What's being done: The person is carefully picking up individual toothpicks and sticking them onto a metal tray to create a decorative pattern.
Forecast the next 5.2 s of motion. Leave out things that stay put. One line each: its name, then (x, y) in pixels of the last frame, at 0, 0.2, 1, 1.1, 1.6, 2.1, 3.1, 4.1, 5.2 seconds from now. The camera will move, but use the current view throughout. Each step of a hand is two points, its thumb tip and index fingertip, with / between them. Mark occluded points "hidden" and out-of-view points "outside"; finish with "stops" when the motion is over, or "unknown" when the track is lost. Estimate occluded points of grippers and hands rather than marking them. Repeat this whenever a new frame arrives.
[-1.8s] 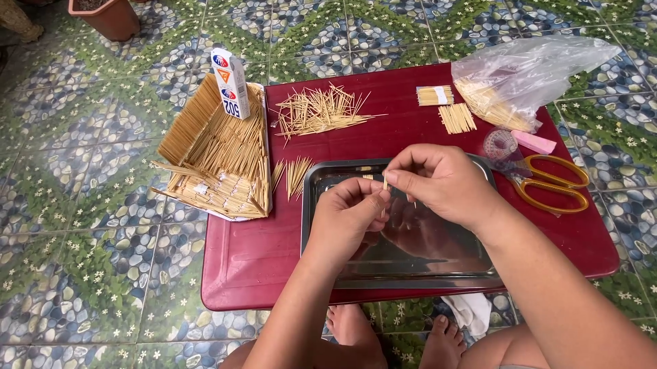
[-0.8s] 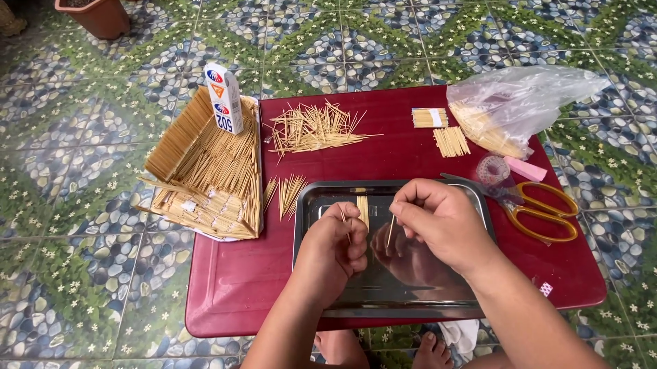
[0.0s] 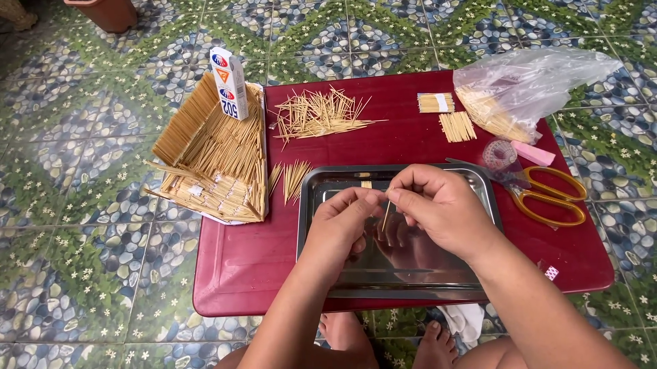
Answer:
wooden toothpick: (386, 215) (386, 209) (382, 198) (379, 199) (379, 205) (380, 205) (379, 204) (384, 199) (384, 189)
left hand: (370, 196)/(381, 197) (380, 206)/(383, 207) (375, 202)/(379, 206) (376, 201)/(377, 206) (378, 202)/(380, 209) (377, 204)/(379, 211) (376, 202)/(378, 210) (380, 206)/(381, 206) (343, 188)/(348, 191)
right hand: (397, 196)/(392, 201) (395, 194)/(391, 198) (392, 217)/(388, 171) (387, 228)/(387, 175) (385, 238)/(382, 181) (386, 239)/(382, 184) (384, 241)/(381, 183) (398, 198)/(392, 197) (402, 191)/(404, 193)

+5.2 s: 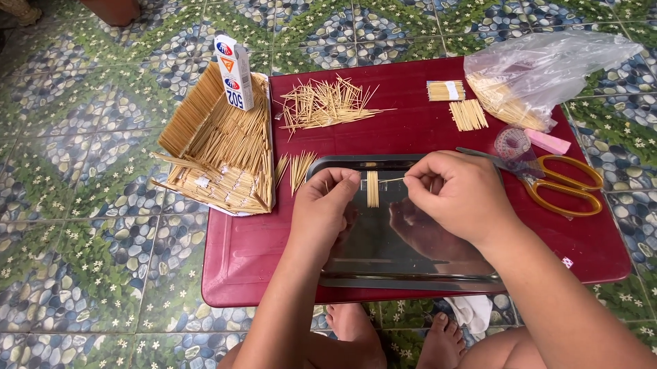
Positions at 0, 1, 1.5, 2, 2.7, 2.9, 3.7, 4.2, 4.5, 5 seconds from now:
wooden toothpick: (393, 179) (393, 181) (386, 188) stops
left hand: (351, 179)/(356, 182) (347, 195)/(347, 189) (361, 205)/(361, 193) (372, 219)/(381, 190) stops
right hand: (412, 181)/(413, 184) (403, 179)/(414, 196) (393, 193)/(414, 211) (391, 200)/(409, 212) stops

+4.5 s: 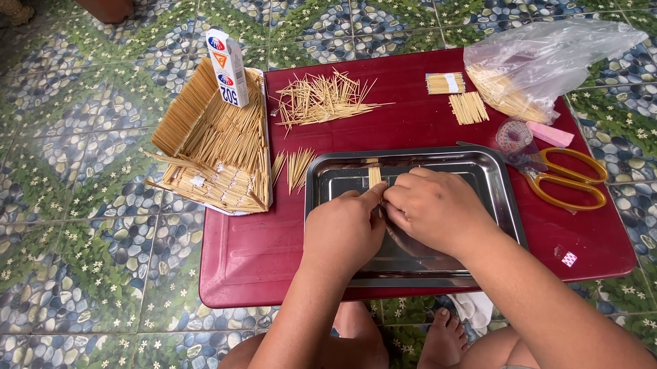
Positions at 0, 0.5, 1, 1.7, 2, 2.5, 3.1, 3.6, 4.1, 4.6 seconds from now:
right hand: (386, 196)/(408, 209) (387, 198)/(405, 209) (387, 199)/(409, 214) (393, 200)/(411, 218) (402, 193)/(397, 188) (405, 192)/(390, 180) (405, 188)/(389, 176) (405, 200)/(392, 188) (402, 193)/(395, 172) (399, 190)/(392, 170)

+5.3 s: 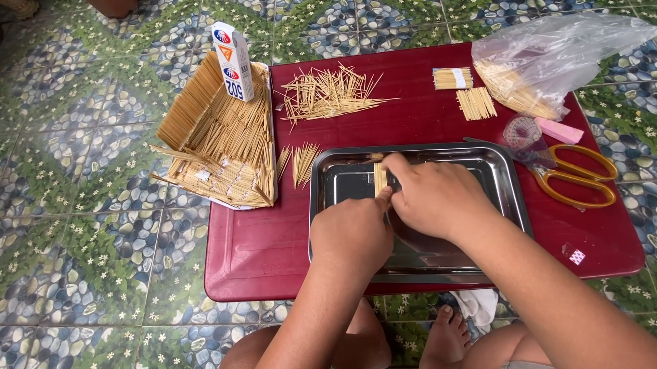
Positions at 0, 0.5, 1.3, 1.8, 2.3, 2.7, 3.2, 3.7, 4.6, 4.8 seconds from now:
left hand: (379, 228)/(378, 195) (379, 224)/(377, 200) (374, 227)/(375, 201) (375, 224)/(376, 200) (376, 224)/(378, 199) (375, 226)/(378, 198) (382, 222)/(382, 196) (357, 200)/(378, 191) (394, 206)/(406, 193) (390, 207)/(405, 192)
right hand: (405, 193)/(399, 176) (410, 201)/(399, 186) (405, 192)/(393, 178) (400, 193)/(392, 181) (402, 193)/(393, 183) (404, 196)/(394, 185) (404, 197)/(393, 182) (435, 177)/(411, 151) (412, 191)/(410, 192) (415, 186)/(415, 191)

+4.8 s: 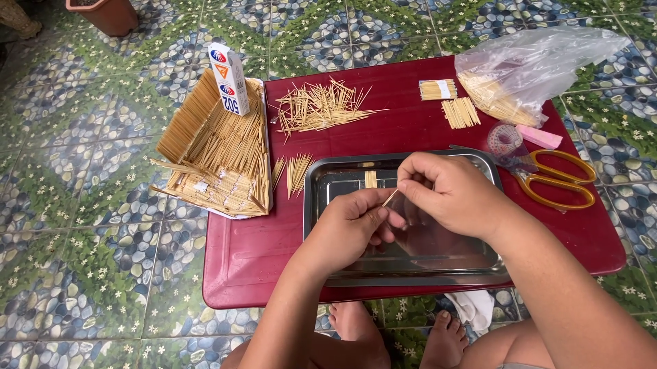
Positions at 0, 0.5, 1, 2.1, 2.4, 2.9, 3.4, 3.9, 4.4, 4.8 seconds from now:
wooden toothpick: (390, 198) (384, 178) (372, 176) (389, 190) (380, 181) (377, 180) (393, 192) (388, 186) (391, 191) (385, 191)
left hand: (381, 209)/(395, 195) (375, 197)/(375, 187) (375, 183)/(377, 182) (377, 193)/(379, 194) (382, 194)/(382, 198) (374, 192)/(376, 194) (385, 209)/(390, 207) (381, 208)/(384, 205) (380, 203)/(383, 200) (383, 195)/(378, 188)
right hand: (404, 189)/(404, 193) (412, 165)/(412, 175) (396, 192)/(393, 197) (405, 192)/(403, 188) (406, 192)/(396, 173) (410, 203)/(392, 199) (407, 178)/(401, 181) (410, 170)/(402, 163) (401, 208)/(392, 217) (403, 200)/(393, 202)

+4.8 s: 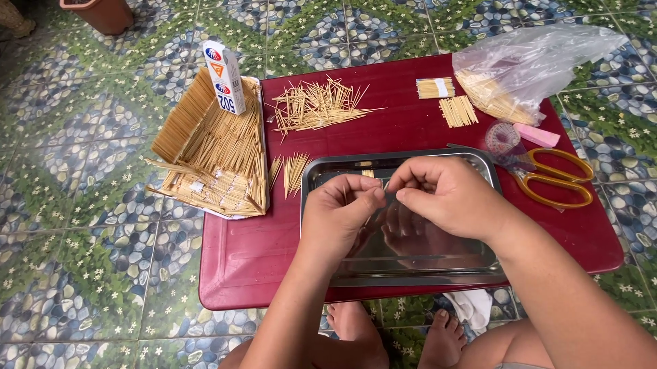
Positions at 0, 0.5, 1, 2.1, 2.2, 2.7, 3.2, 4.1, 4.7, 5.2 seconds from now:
wooden toothpick: (384, 190) (390, 186) (389, 187) (386, 178) (386, 177) (391, 170) (383, 178) (379, 189) stops
left hand: (382, 193)/(377, 186) (387, 194)/(388, 197) (383, 197)/(386, 201) (373, 194)/(370, 180) (369, 196)/(368, 179) (371, 199)/(369, 174) (374, 211)/(377, 183) (372, 213)/(375, 187) stops
right hand: (401, 198)/(391, 201) (390, 190)/(388, 190) (407, 167)/(403, 165) (405, 171)/(405, 180) (405, 171)/(405, 180) (411, 171)/(411, 177) (397, 185)/(411, 202) (387, 198)/(403, 209) (385, 199)/(401, 209) (383, 199)/(398, 208)

